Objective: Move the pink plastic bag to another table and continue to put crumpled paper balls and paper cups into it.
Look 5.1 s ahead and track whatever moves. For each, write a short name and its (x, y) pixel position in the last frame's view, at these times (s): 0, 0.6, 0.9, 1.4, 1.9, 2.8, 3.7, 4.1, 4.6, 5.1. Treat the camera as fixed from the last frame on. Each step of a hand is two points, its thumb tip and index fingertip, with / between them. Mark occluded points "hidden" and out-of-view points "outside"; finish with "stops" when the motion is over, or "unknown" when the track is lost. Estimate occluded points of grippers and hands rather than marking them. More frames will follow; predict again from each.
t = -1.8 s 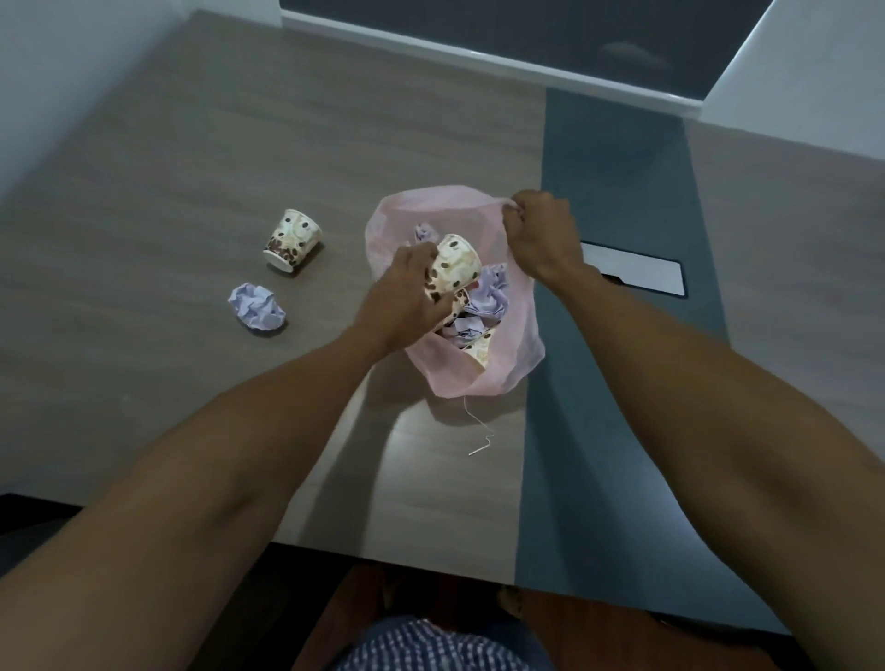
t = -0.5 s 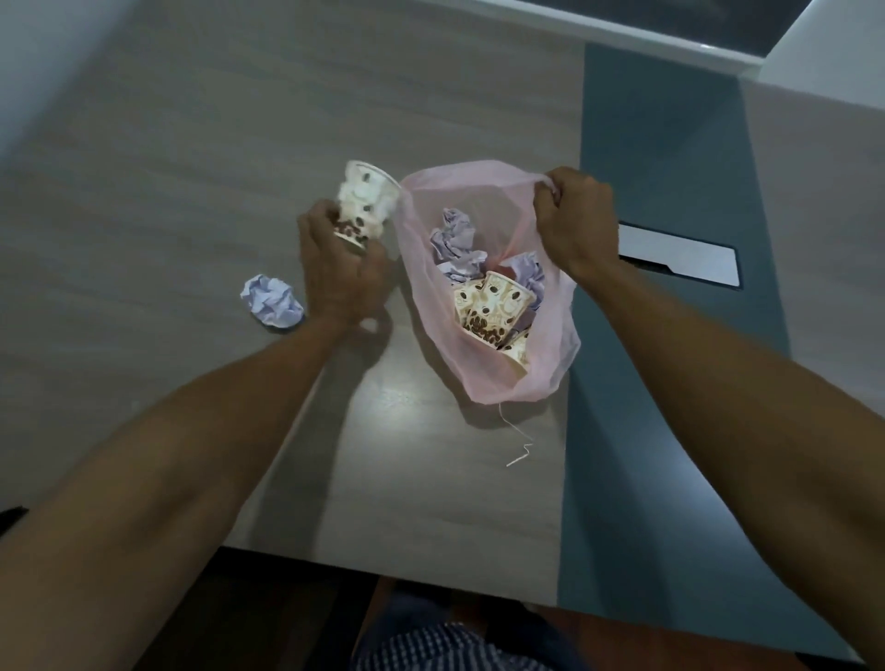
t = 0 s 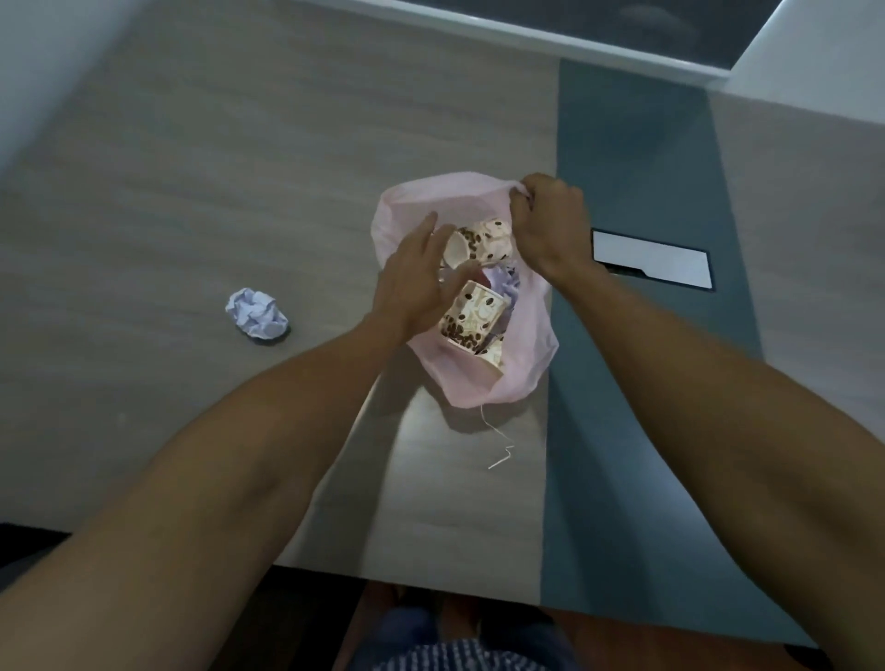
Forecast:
pink plastic bag: (466, 288) (464, 292) (467, 288) (481, 294) (483, 303) (437, 291) (447, 280) stops
patterned paper cup: (480, 244) (423, 255) stops
crumpled paper ball: (257, 314) (258, 313) (389, 257) hidden hidden hidden hidden hidden hidden hidden
left hand: (470, 264)/(448, 236) (274, 324)/(266, 303) (405, 279)/(371, 236) (460, 251)/(434, 217) (397, 249)/(391, 259) (355, 349)/(328, 231) (284, 371)/(274, 341) (155, 579)/(107, 538) outside outside
right hand: (523, 189)/(525, 215) (489, 209)/(493, 236) (511, 191)/(510, 203) (544, 251)/(566, 210) (576, 289)/(582, 277) (536, 333)/(538, 222) (465, 313)/(455, 294) (382, 483)/(349, 451) (346, 667)/(322, 617) outside

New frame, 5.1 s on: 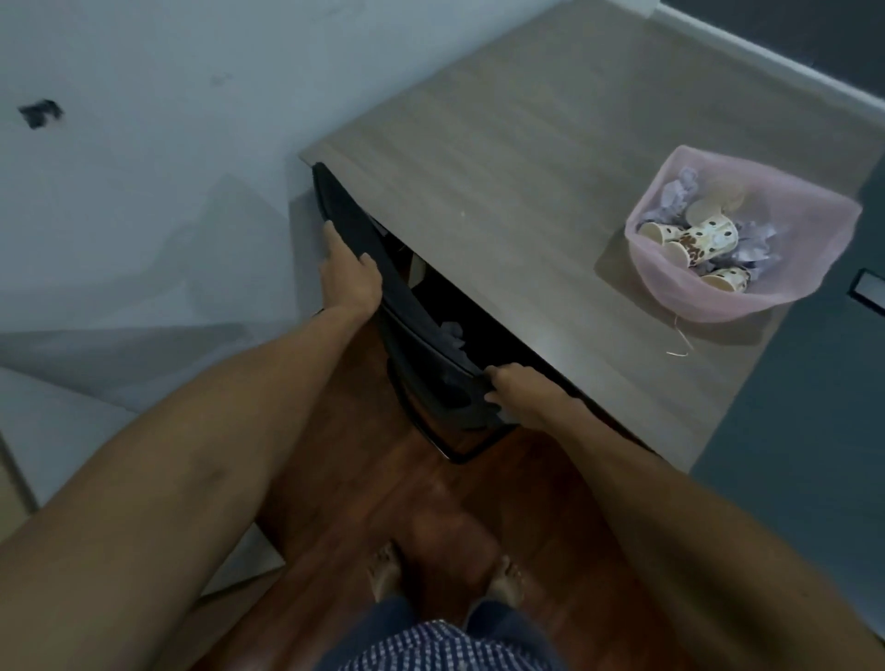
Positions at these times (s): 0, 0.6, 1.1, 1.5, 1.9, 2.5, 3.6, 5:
black mesh office chair: (412, 329) (337, 302) (324, 310) (333, 306) stops
crumpled paper ball: hidden (356, 365) (356, 365) (356, 365) (356, 365) (364, 368) (546, 238) (708, 194)
crumpled paper ball: (452, 333) (452, 333) (452, 333) (452, 333) (452, 333) (386, 347) (620, 281) hidden
left hand: (360, 252)/(325, 222) (254, 210)/(254, 185) (229, 204)/(224, 191) (289, 275)/(288, 251) (355, 340)/(340, 317) (380, 371)/(360, 361) (549, 266)/(552, 217) (635, 194)/(634, 177)
right hand: (489, 393)/(490, 381) (312, 385)/(332, 378) (268, 391)/(292, 386) (388, 364)/(401, 364) (416, 354)/(413, 335) (393, 362)/(370, 343) (619, 310)/(623, 266) (699, 225)/(699, 215)

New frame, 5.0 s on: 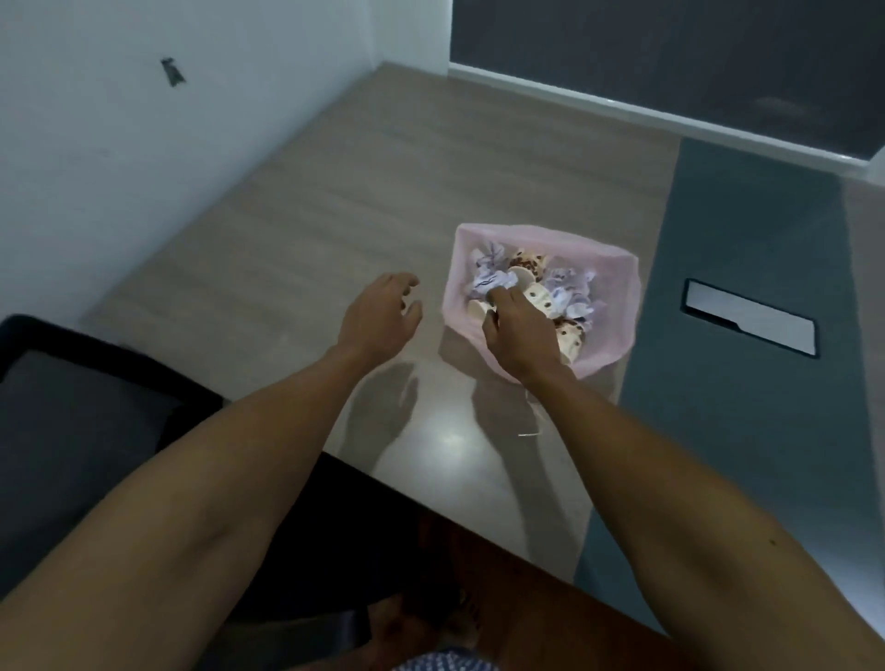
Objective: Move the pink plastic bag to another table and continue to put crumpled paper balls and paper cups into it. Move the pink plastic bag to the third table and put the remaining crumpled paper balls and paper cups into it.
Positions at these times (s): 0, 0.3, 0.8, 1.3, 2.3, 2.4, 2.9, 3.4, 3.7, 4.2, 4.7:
black mesh office chair: (152, 470) (152, 470) (152, 470) (158, 496) (244, 515) (261, 512) (321, 486) (320, 488) (317, 506) stops
left hand: (416, 303)/(413, 283) (251, 350)/(251, 327) outside outside (54, 541)/(56, 528) (93, 532)/(89, 534) (172, 481)/(161, 496) (167, 462)/(169, 458) (192, 473)/(187, 476) (363, 403)/(360, 379) (462, 306)/(458, 286)
right hand: (492, 316)/(492, 303) (372, 381)/(370, 361) (85, 603)/(131, 522) outside/(10, 627) (222, 651)/(229, 623) (269, 632)/(273, 608) (384, 570)/(390, 545) (388, 568)/(394, 551) (395, 569)/(412, 565) (534, 475)/(539, 477) (605, 327)/(615, 297)

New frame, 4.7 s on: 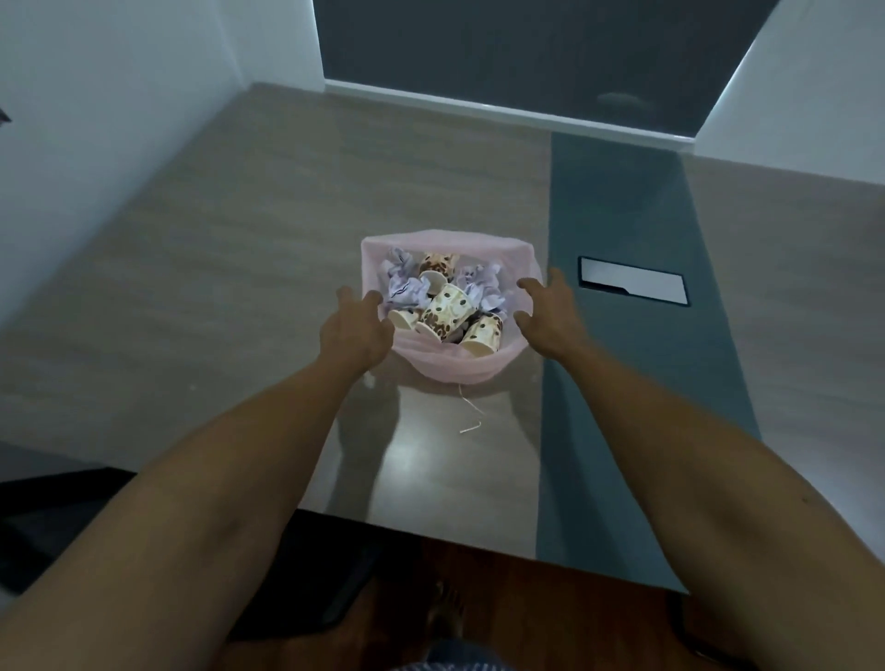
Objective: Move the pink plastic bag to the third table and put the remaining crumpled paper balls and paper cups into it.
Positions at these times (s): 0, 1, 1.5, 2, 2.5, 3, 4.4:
pink plastic bag: (451, 303) (342, 265) outside hidden hidden hidden hidden
patterned paper cup: (445, 311) (350, 291) outside hidden hidden hidden hidden
patterned paper cup: (437, 270) (328, 228) outside hidden hidden hidden hidden
left hand: (384, 318)/(376, 300) (281, 309)/(243, 235) outside unknown
right hand: (519, 313)/(522, 284) (397, 248)/(392, 177) outside unknown

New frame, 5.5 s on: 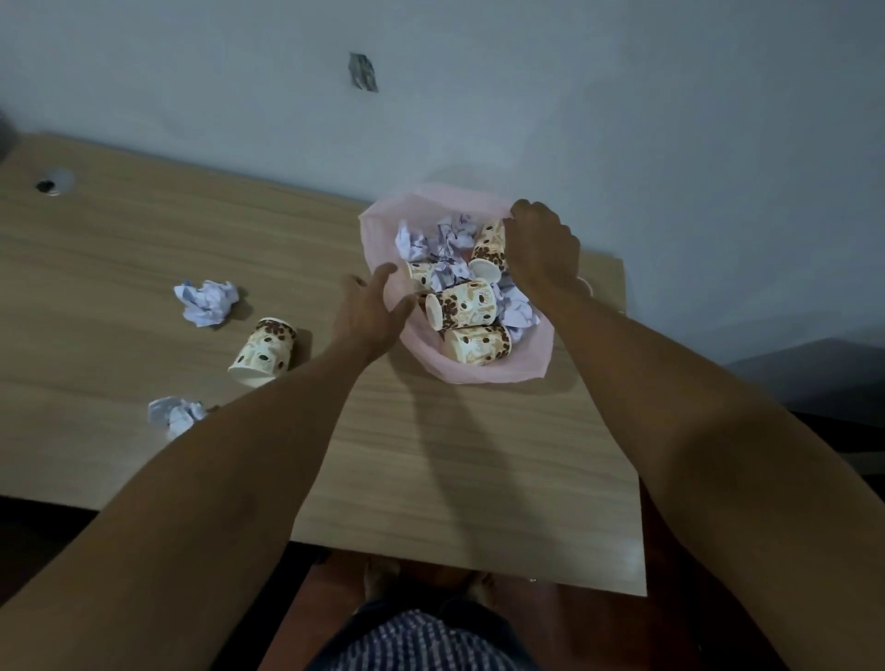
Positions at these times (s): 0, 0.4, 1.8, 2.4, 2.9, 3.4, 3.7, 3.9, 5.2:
pink plastic bag: (460, 284) (414, 271) (353, 284) (344, 276) (348, 275) (350, 282) stops
patterned paper cup: (264, 350) (264, 350) (327, 252) (328, 240) stops
crumpled paper ball: (206, 302) (206, 302) (206, 302) (212, 295) (217, 239) (373, 249) stops
crumpled paper ball: (178, 414) (178, 414) (178, 414) (178, 414) (178, 414) (178, 414) (178, 414) (194, 430) (406, 349)
left hand: (410, 300)/(392, 274) (341, 296)/(327, 264) (346, 269)/(296, 242) (225, 300)/(204, 271) (228, 261)/(191, 233) (368, 271)/(338, 239) (249, 335)/(217, 303) (215, 388)/(182, 357) (283, 272)/(228, 242)
right hand: (519, 220)/(521, 220) (476, 198)/(481, 196) (407, 194)/(414, 203) (383, 199)/(394, 207) (386, 195)/(396, 196) (400, 197)/(404, 200) (384, 212)/(391, 208) (383, 219)/(392, 211) (385, 242)/(408, 213)

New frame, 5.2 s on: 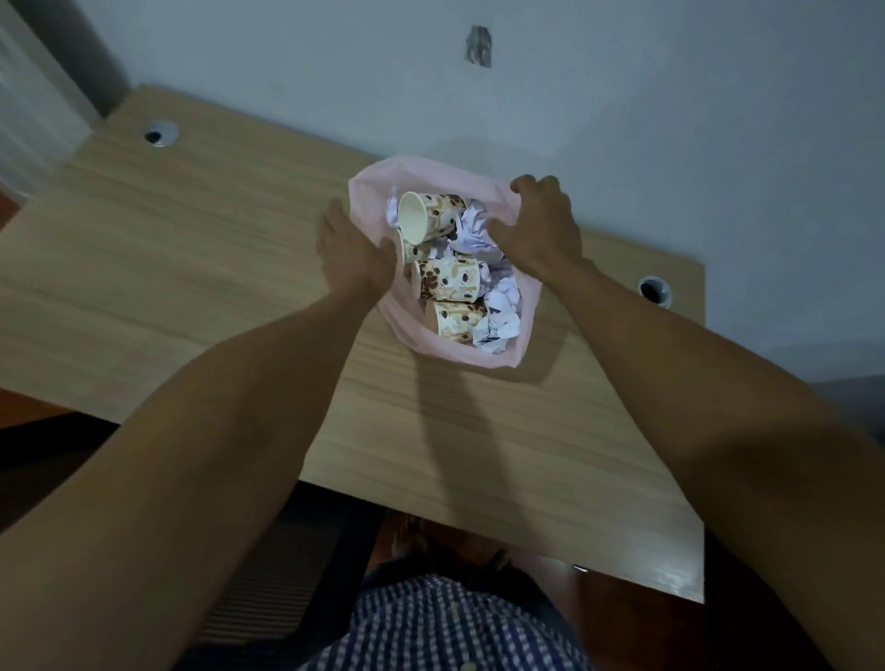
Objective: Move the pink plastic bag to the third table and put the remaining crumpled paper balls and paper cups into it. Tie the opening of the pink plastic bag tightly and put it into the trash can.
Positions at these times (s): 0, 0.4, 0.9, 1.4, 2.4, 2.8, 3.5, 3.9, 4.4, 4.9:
pink plastic bag: (445, 260) (455, 265) (503, 208) (580, 192) (615, 206) (612, 219) (567, 291) (570, 300) (570, 304) (557, 300)
patterned paper cup: (430, 217) (428, 222) (471, 173) hidden hidden hidden hidden hidden hidden hidden
left hand: (383, 241)/(334, 206) (409, 239)/(397, 251) (378, 110)/(386, 112) (407, 19)/(406, 18) (421, 33)/(439, 29) (442, 45)/(433, 55) (415, 105)/(397, 133) (590, 237)/(590, 201) (584, 221)/(566, 248) (564, 227)/(543, 249)
right hand: (492, 220)/(515, 194) (502, 235)/(526, 235) (654, 140)/(663, 134) (834, 171)/(837, 158) (870, 182)/(850, 175) (855, 195)/(854, 198) (799, 274)/(788, 279) (782, 283)/(761, 285) (616, 254)/(611, 250) (610, 271)/(609, 264)

